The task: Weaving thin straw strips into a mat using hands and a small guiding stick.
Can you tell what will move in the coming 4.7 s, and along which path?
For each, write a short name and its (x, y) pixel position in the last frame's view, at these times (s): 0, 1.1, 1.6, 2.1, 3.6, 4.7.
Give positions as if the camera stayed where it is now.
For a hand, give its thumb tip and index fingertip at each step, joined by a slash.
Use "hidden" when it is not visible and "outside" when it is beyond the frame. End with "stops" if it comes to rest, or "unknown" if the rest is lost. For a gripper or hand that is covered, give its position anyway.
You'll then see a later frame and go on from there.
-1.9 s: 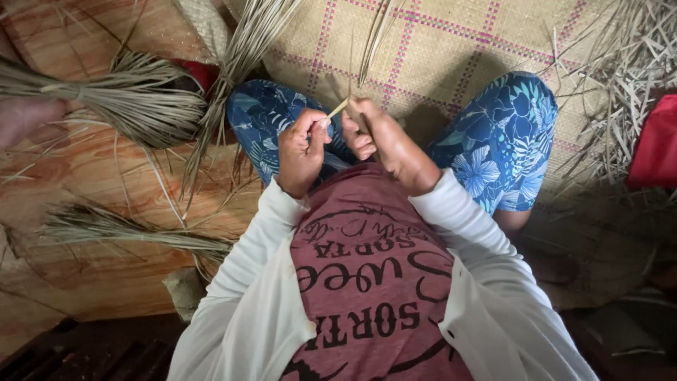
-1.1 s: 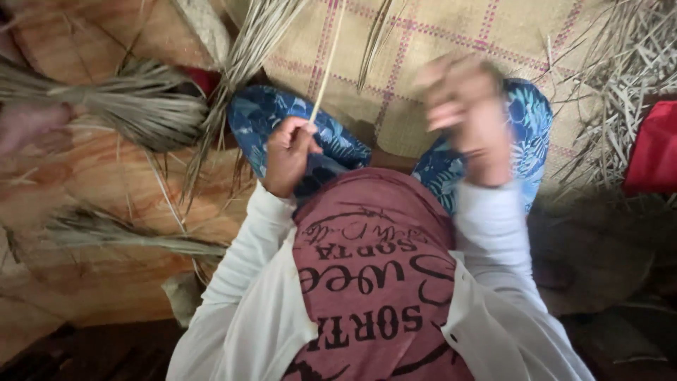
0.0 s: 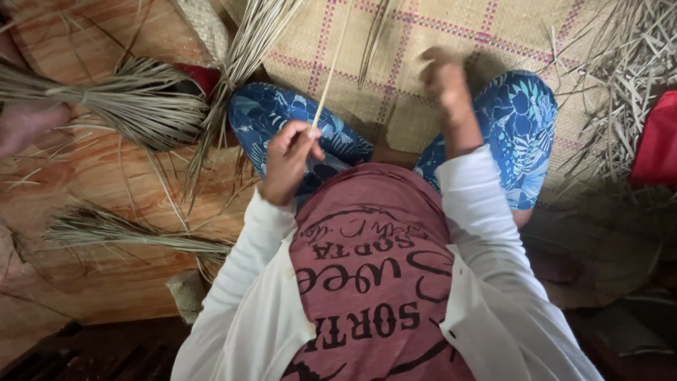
thin pale straw strip: (338, 51) (384, 75) (334, 46) (360, 66) (357, 68) (350, 58)
flat bamboo guiding stick: (439, 76) (411, 63) (403, 82) (335, 100) (371, 92) (331, 104)
left hand: (315, 133)/(320, 134) (321, 119)/(329, 121) (315, 109)/(318, 108) (335, 112)/(340, 116) (327, 119)/(329, 123) (327, 116)/(334, 118)
right hand: (438, 66)/(422, 56) (419, 53)/(401, 76) (402, 83)/(392, 80) (339, 104)/(339, 107) (361, 97)/(352, 77) (335, 106)/(338, 120)

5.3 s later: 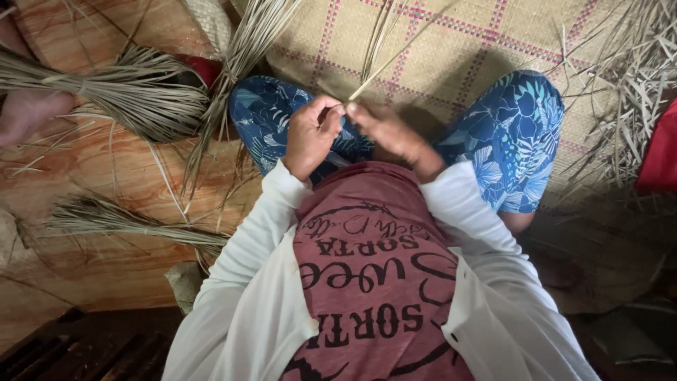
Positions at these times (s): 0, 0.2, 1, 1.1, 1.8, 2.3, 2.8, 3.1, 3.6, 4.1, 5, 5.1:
thin pale straw strip: (389, 62) (373, 64) (385, 78) (387, 77) (373, 58) (349, 104) (389, 85) (395, 98) (365, 88) (364, 87) (344, 106) (342, 106)
flat bamboo guiding stick: (343, 102) (341, 100) (393, 83) (397, 82) (420, 98) (349, 102) (426, 58) (444, 55) (392, 102) (347, 99) (377, 96) (373, 98)
left hand: (338, 112)/(343, 112) (338, 112)/(343, 112) (324, 122)/(326, 122) (324, 123)/(325, 124) (331, 118)/(336, 118) (339, 113)/(345, 118) (320, 133)/(323, 136) (331, 136)/(337, 153) (344, 106)/(348, 101) (343, 110)/(346, 108) (302, 132)/(304, 133) (299, 133)/(302, 135)
right hand: (348, 106)/(348, 117) (347, 99)/(351, 119) (398, 71)/(396, 99) (401, 70)/(398, 96) (394, 83)/(387, 89) (351, 99)/(355, 117) (431, 55)/(423, 79) (446, 55)/(436, 66) (384, 87)/(375, 96) (353, 104)/(350, 114) (377, 84)/(377, 109) (371, 87)/(372, 111)

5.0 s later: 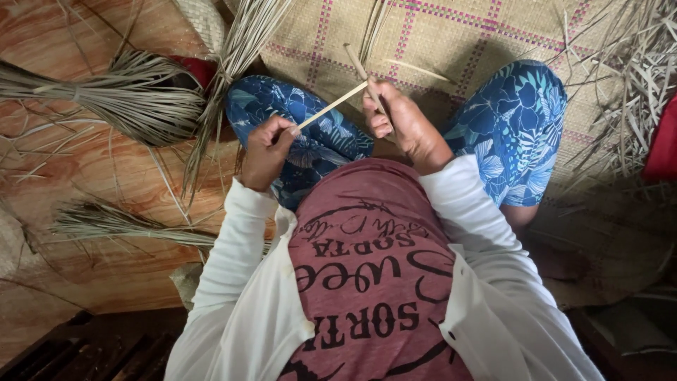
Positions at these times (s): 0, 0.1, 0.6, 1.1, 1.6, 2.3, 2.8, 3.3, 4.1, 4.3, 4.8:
thin pale straw strip: (338, 102) (337, 102) (350, 88) (341, 103) (341, 99) (346, 95) (263, 100) (358, 85) (349, 96) (358, 97) (368, 87)
flat bamboo guiding stick: (371, 91) (368, 93) (346, 100) (373, 90) (377, 78) (364, 97) (496, 44) (389, 64) (392, 97) (388, 87) (507, 41)
left hand: (297, 129)/(299, 131) (294, 131)/(297, 132) (337, 110)/(341, 110) (313, 128)/(316, 133) (307, 134)/(306, 128) (335, 101)/(337, 99) (255, 123)/(255, 119) (342, 105)/(345, 100) (341, 103)/(343, 98) (352, 107)/(353, 105) (305, 118)/(310, 116)
right hand: (371, 78)/(372, 104) (365, 81)/(367, 106) (351, 99)/(358, 122) (369, 77)/(372, 105) (374, 69)/(376, 101) (358, 85)/(362, 109) (514, 24)/(493, 61) (368, 78)/(373, 90) (390, 104)/(380, 101) (370, 93)/(366, 89) (481, 29)/(476, 29)

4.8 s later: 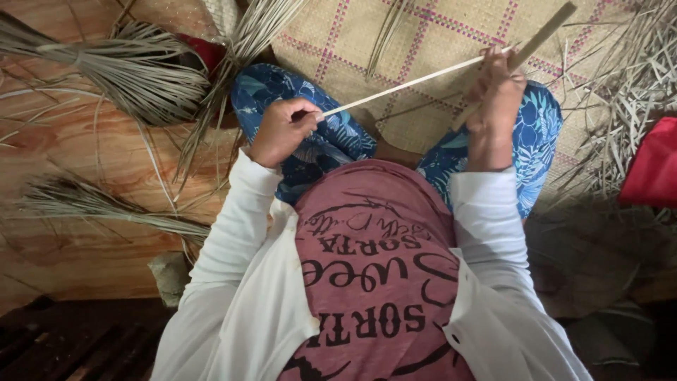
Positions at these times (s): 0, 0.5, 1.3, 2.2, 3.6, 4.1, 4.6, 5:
thin pale straw strip: (381, 94) (389, 52) (399, 62) (395, 50) (393, 78) (425, 72) (396, 80) (400, 72)
flat bamboo guiding stick: (514, 66) (368, 115) (337, 74) (346, 87) (366, 89) (380, 72) (376, 81) (386, 66)
left hand: (318, 118)/(322, 117) (331, 82)/(334, 75) (336, 92)/(338, 83) (335, 61)/(343, 64) (309, 12)/(317, 14) (351, 71)/(371, 74) (341, 53)/(339, 56) (353, 70)/(374, 73)
right hand: (491, 52)/(486, 51) (365, 104)/(363, 112) (340, 86)/(336, 98) (353, 103)/(345, 89) (367, 106)/(362, 104) (380, 87)/(374, 99) (377, 96)/(375, 109) (388, 79)/(381, 96)

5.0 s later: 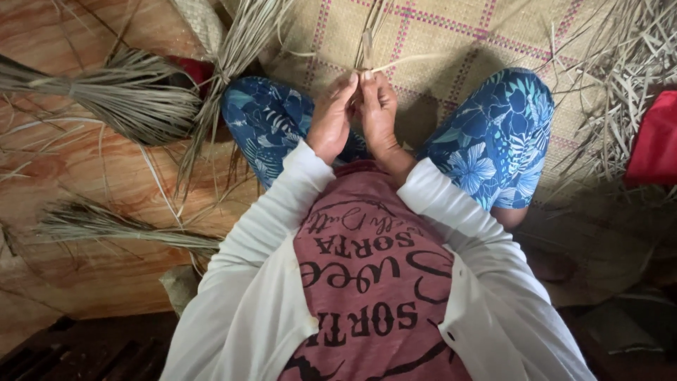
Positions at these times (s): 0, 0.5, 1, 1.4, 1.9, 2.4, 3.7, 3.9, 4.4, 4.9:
thin pale straw strip: (381, 68) (370, 71) (368, 77) (365, 83) (368, 87) (347, 72) (371, 53) (425, 26) (388, 86) (373, 47)
flat bamboo guiding stick: (367, 64) (359, 69) (362, 73) (360, 81) (364, 82) (357, 66) (449, 62) (463, 57) (367, 97) (412, 57)
left hand: (332, 70)/(355, 71) (357, 81)/(352, 77) (351, 81)/(349, 78) (343, 75)/(342, 80) (324, 76)/(324, 74) (347, 74)/(346, 75) (295, 62)/(288, 56) (294, 50)/(294, 50) (350, 71)/(348, 65) (250, 45)/(253, 41)
right hand: (370, 76)/(364, 94) (360, 85)/(357, 82) (364, 88)/(358, 97) (362, 94)/(358, 103) (365, 96)/(360, 79) (358, 84)/(359, 77) (448, 53)/(439, 67) (460, 46)/(446, 62) (372, 65)/(361, 96) (420, 53)/(414, 74)

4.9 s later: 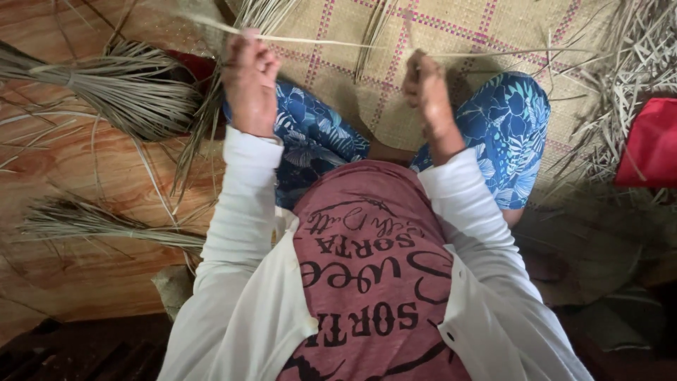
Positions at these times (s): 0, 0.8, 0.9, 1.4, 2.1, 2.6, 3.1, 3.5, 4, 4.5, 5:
thin pale straw strip: (376, 47) (355, 83) (355, 80) (382, 72) (388, 78) (366, 79) (367, 77) (370, 83) (361, 76) (392, 76) (396, 77)
flat bamboo guiding stick: (413, 58) (360, 104) (357, 95) (338, 71) (331, 75) (372, 93) (378, 97) (359, 77) (374, 99) (382, 92) (362, 79)
left hand: (250, 41)/(253, 37) (347, 92)/(348, 83) (347, 94)/(343, 81) (325, 92)/(327, 87) (321, 89)/(326, 83) (257, 48)/(265, 55) (235, 57)/(255, 44) (333, 83)/(341, 82) (279, 62)/(282, 66) (305, 87)/(313, 90) (355, 92)/(353, 71)
right hand: (421, 54)/(415, 75) (361, 73)/(351, 105) (361, 76)/(352, 97) (340, 87)/(342, 80) (337, 94)/(341, 80) (377, 82)/(371, 100) (380, 81)/(378, 98) (358, 84)/(357, 101) (379, 81)/(373, 96) (386, 77)/(383, 102) (364, 90)/(361, 109)

